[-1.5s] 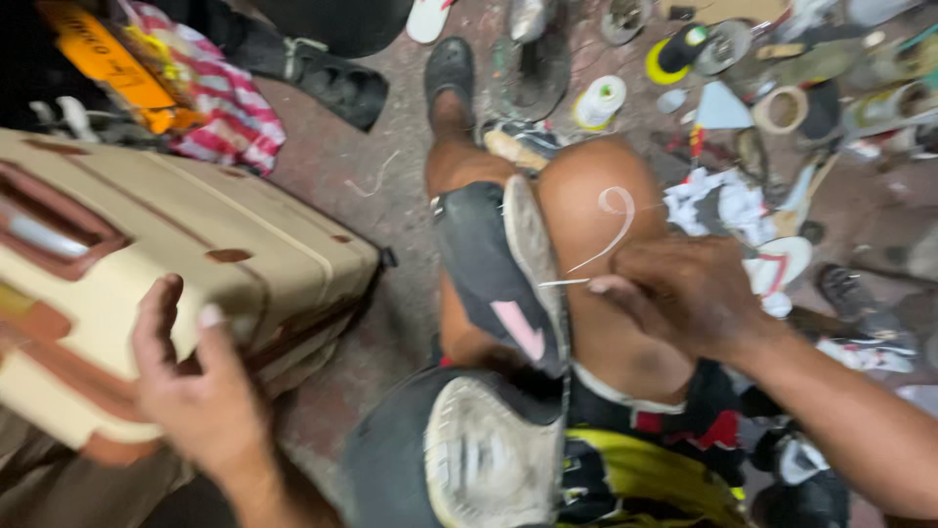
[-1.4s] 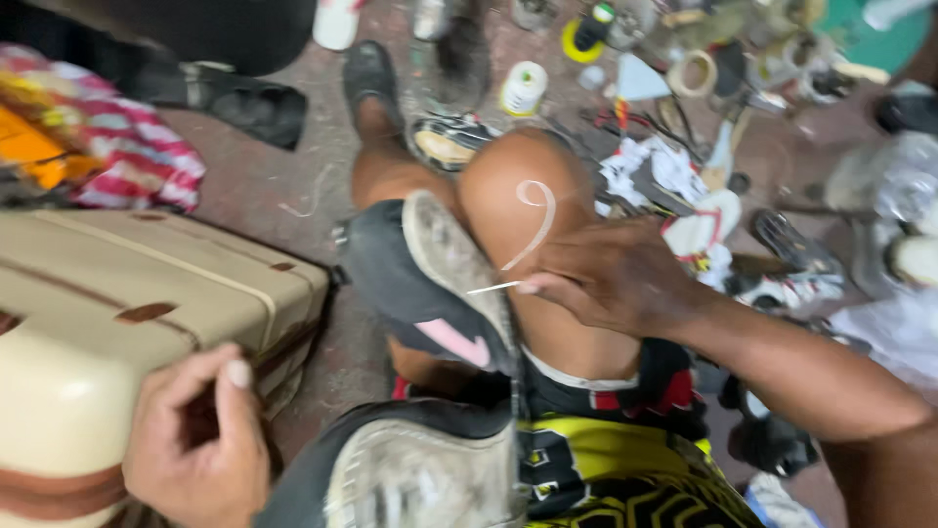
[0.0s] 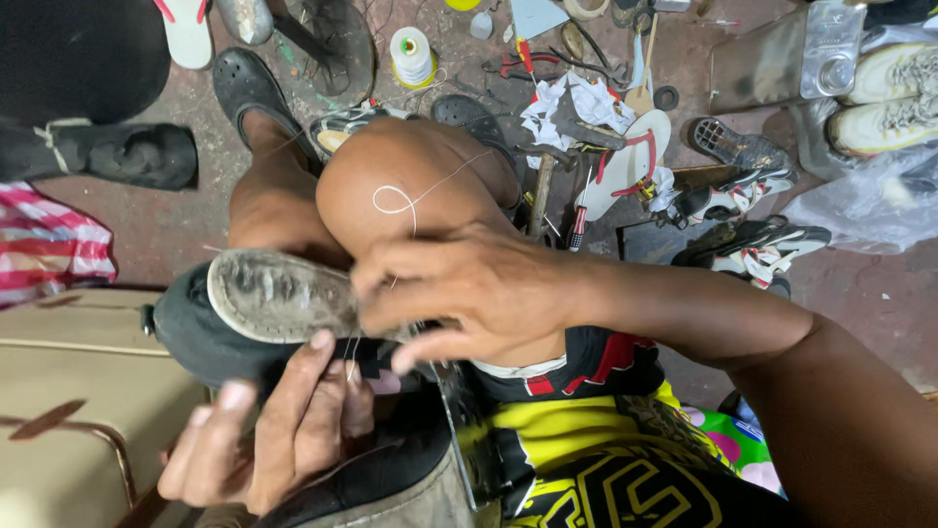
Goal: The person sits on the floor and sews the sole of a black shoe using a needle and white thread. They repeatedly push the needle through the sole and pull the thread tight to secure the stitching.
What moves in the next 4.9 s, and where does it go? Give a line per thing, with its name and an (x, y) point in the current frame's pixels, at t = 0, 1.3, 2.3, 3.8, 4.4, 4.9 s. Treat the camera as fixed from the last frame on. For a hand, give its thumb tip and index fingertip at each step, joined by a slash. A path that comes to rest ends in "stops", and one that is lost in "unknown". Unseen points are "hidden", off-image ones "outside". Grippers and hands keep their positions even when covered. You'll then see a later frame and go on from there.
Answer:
black shoe with pink swoosh: (286, 323) (291, 323) (302, 325) (276, 327) (261, 306) (253, 309)
sewing awl needle: (366, 326) (476, 342) hidden (412, 318) (423, 319) (430, 312)
white thread: (407, 213) (436, 341) (428, 282) (452, 241) (464, 241) (457, 245)
left hand: (352, 369)/(326, 360) (366, 369)/(378, 329) (454, 398)/(316, 332) (258, 365)/(264, 357) (215, 414)/(227, 415) (199, 433)/(202, 421)
right hand: (419, 374)/(403, 328) (486, 348)/(477, 344) unknown

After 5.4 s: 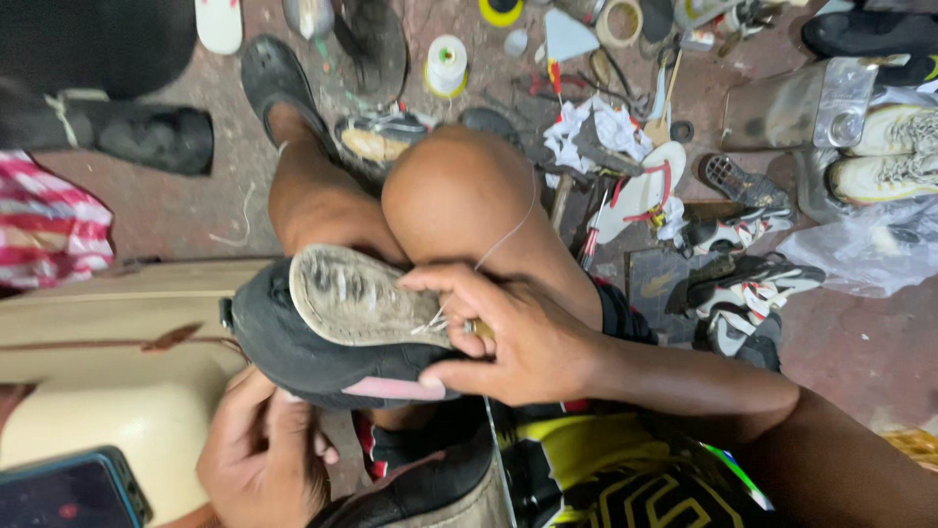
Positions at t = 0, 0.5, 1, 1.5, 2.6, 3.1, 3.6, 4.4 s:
black shoe with pink swoosh: (349, 334) (375, 344) (357, 345) (358, 342) (355, 328) (363, 337) (356, 332) (359, 329)
sewing awl needle: (469, 327) (485, 317) (549, 267) (438, 282) (414, 266) (456, 234) (474, 313) (451, 320)
white thread: (498, 246) (532, 239) (488, 299) (512, 201) (480, 181) (420, 293) (471, 242) (473, 245)
left hand: (291, 397)/(291, 378) (369, 377)/(355, 339) (315, 373)/(314, 339) (354, 380)/(341, 328) (377, 347)/(361, 298) (378, 359)/(340, 288) (367, 369)/(307, 296) (370, 364)/(334, 302)
right hand: (437, 378)/(409, 275) (481, 354)/(452, 294) (531, 281)/(529, 291) (412, 305)/(435, 327) (374, 292)/(404, 306) (447, 226)/(455, 243) (502, 325)/(463, 300) (472, 323)/(437, 311)

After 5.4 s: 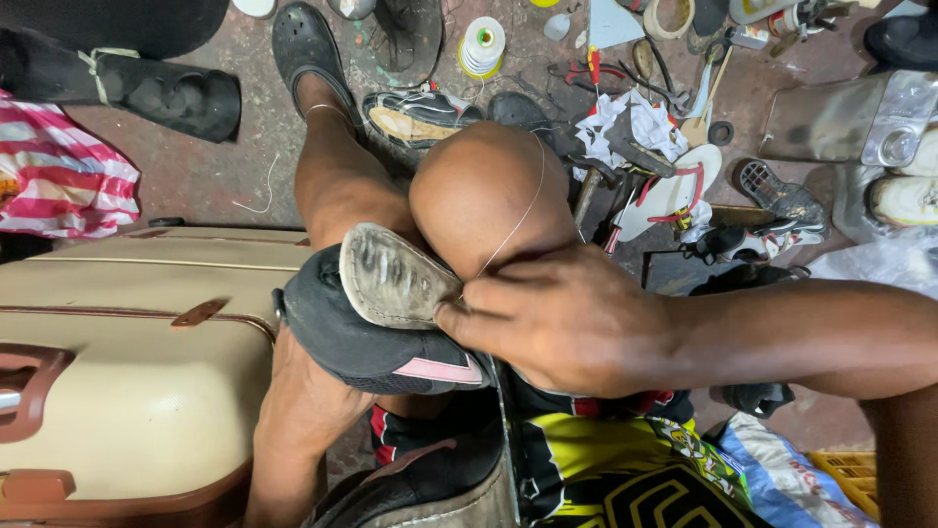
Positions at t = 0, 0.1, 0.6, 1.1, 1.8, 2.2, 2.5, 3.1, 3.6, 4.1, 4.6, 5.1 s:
black shoe with pink swoosh: (381, 320) (384, 321) (392, 312) (419, 326) (444, 301) (402, 308) (399, 323) (390, 324) (390, 324) (396, 319) (386, 319) (396, 310)
sewing awl needle: (457, 305) (459, 307) (467, 315) (474, 323) (466, 316) (461, 311) (454, 325) (453, 323) (450, 323) (452, 319) (441, 321) (449, 315)
white thread: (510, 235) (505, 248) (514, 232) (529, 238) (530, 232) (527, 221) (514, 229) (502, 239) (505, 236) (511, 231) (495, 247) (505, 226)
left hand: (396, 355)/(390, 321) (396, 354)/(391, 323) (412, 352)/(391, 323) (379, 357)/(372, 347) (393, 343)/(379, 320) (341, 322)/(372, 329) (386, 342)/(387, 343) (388, 353)/(387, 353) (387, 354)/(385, 346) (382, 344)/(382, 344) (379, 348)/(386, 338) (384, 354)/(363, 363)
right hand: (497, 353)/(447, 316) (490, 351)/(446, 316) (480, 357)/(449, 333) (512, 339)/(475, 318) (527, 310)/(502, 298) (496, 326)/(468, 312) (489, 340)/(455, 316) (485, 341)/(453, 314) (481, 340)/(452, 316) (488, 338)/(454, 314) (493, 349)/(443, 318) (493, 347)/(474, 321)

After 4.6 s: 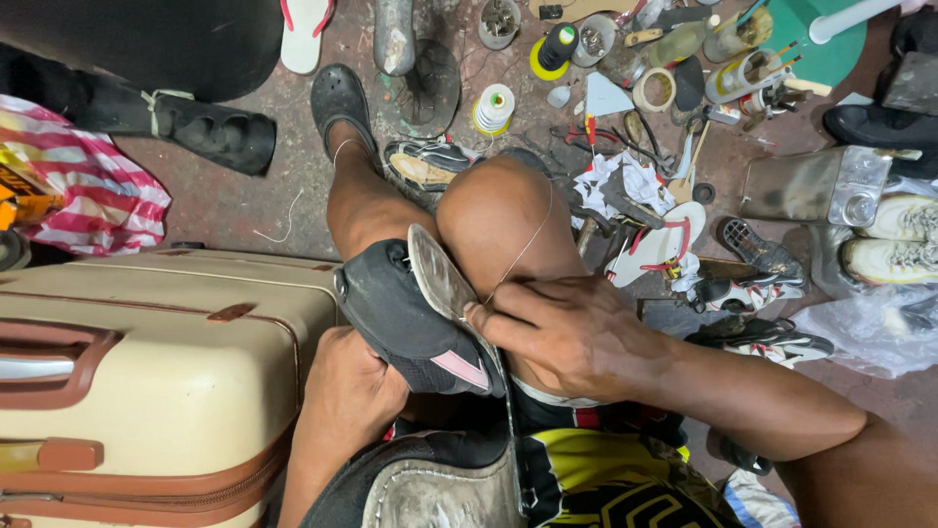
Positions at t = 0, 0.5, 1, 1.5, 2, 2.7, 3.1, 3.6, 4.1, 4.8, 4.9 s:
black shoe with pink swoosh: (418, 315) (423, 312) (419, 315) (417, 318) (422, 294) (423, 305) (416, 306) (412, 314) (418, 304) (419, 310) (419, 315)
sewing awl needle: (469, 318) (476, 314) (487, 309) (496, 321) (513, 318) (533, 315) (505, 362) (514, 319) (628, 244) (720, 185) (730, 178)
white thread: (520, 257) (527, 242) (478, 313) (498, 295) (525, 273) (500, 297) (496, 285) (490, 324) (521, 392) (514, 293) (503, 302)
left hand: (410, 341)/(416, 334) (410, 351)/(388, 360) (407, 346)/(408, 336) (460, 396)/(425, 369) (473, 347)/(475, 337) (480, 385)/(481, 378) (505, 409)/(514, 385) (493, 409)/(482, 336) (539, 402)/(458, 312) (543, 414)/(444, 310) (541, 411)/(441, 310)
right hand: (514, 348)/(473, 314) (514, 347)/(500, 321) (489, 331)/(528, 302) (514, 327)/(548, 316) (519, 357)/(560, 339) (542, 334)/(553, 314) (531, 375)/(534, 362) (514, 331)/(500, 316) (502, 386)/(500, 356) (798, 79)/(793, 85) (731, 142)/(714, 144)

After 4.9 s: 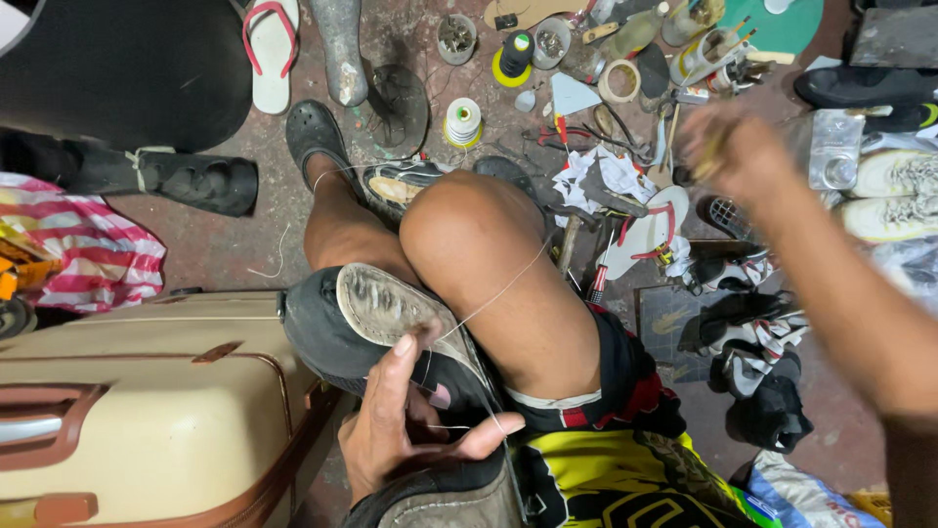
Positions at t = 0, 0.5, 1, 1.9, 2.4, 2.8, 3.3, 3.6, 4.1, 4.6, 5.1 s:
black shoe with pink swoosh: (378, 337) (373, 341) (374, 333) (381, 333) (381, 331) (385, 333) (393, 324) (388, 325) (381, 343) (381, 343) (378, 334)
sewing awl needle: (709, 150) (528, 345) (573, 306) (477, 328) (507, 332) (478, 318) (499, 267) (435, 296) (401, 290) (438, 310) (472, 329)
white thread: (484, 308) (466, 307) (488, 319) (444, 310) (456, 319) (471, 313) (458, 283) (449, 263) (431, 221) (462, 300) (525, 240)
left hand: (515, 416)/(394, 331) (499, 418)/(379, 329) (315, 361)/(309, 347) (153, 420)/(157, 396) (369, 364)/(372, 343) (372, 361)/(369, 340) (386, 368)/(391, 332) (401, 347)/(392, 303) (414, 338)/(406, 313) (387, 409)/(373, 352) (411, 353)/(369, 331)
right hand: (705, 112)/(687, 117) (546, 329)/(533, 284) (575, 324)/(534, 263) (431, 378)/(431, 294) (510, 382)/(474, 267) (471, 339)/(475, 318) (483, 288)/(496, 314) (399, 303)/(416, 314) (358, 297)/(384, 309) (541, 249)/(518, 241) (477, 333)/(447, 321)

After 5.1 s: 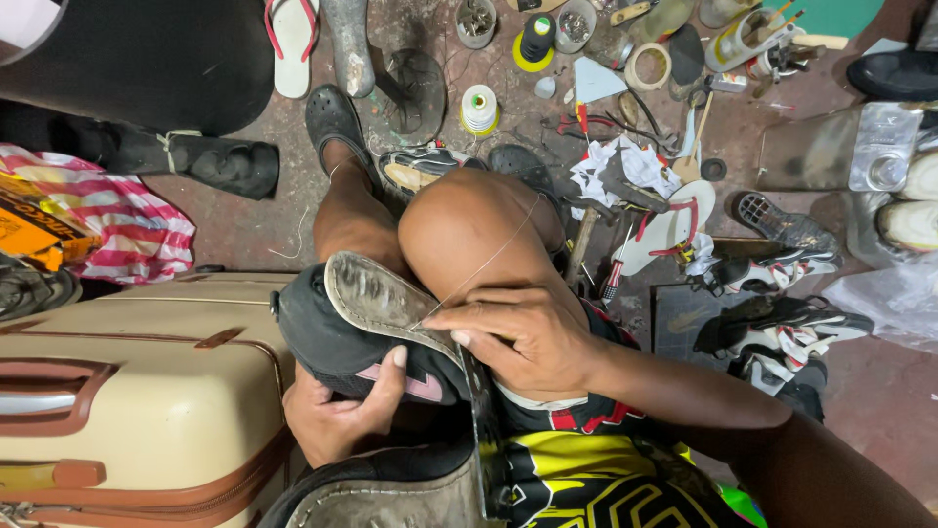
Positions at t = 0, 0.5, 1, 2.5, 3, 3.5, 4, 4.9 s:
sewing awl needle: (457, 330) (448, 328) (441, 327) hidden hidden (461, 312) (476, 318) (419, 329)
white thread: (484, 267) (484, 267) (484, 267) (484, 267) (484, 267) (497, 234) (522, 228) (482, 243)
left hand: (400, 350)/(361, 327) (396, 352)/(366, 334) (390, 351)/(369, 339) (387, 343)/(366, 332) (370, 385)/(341, 359) (369, 357)/(367, 330) (316, 347)/(337, 358) (358, 369)/(367, 377)
right hand: (461, 334)/(432, 321) (461, 330)/(427, 320) (462, 329)/(425, 319) (440, 343)/(419, 330) (435, 343)/(421, 329) (448, 325)/(434, 317) (455, 329)/(444, 323) (456, 348)/(423, 324)

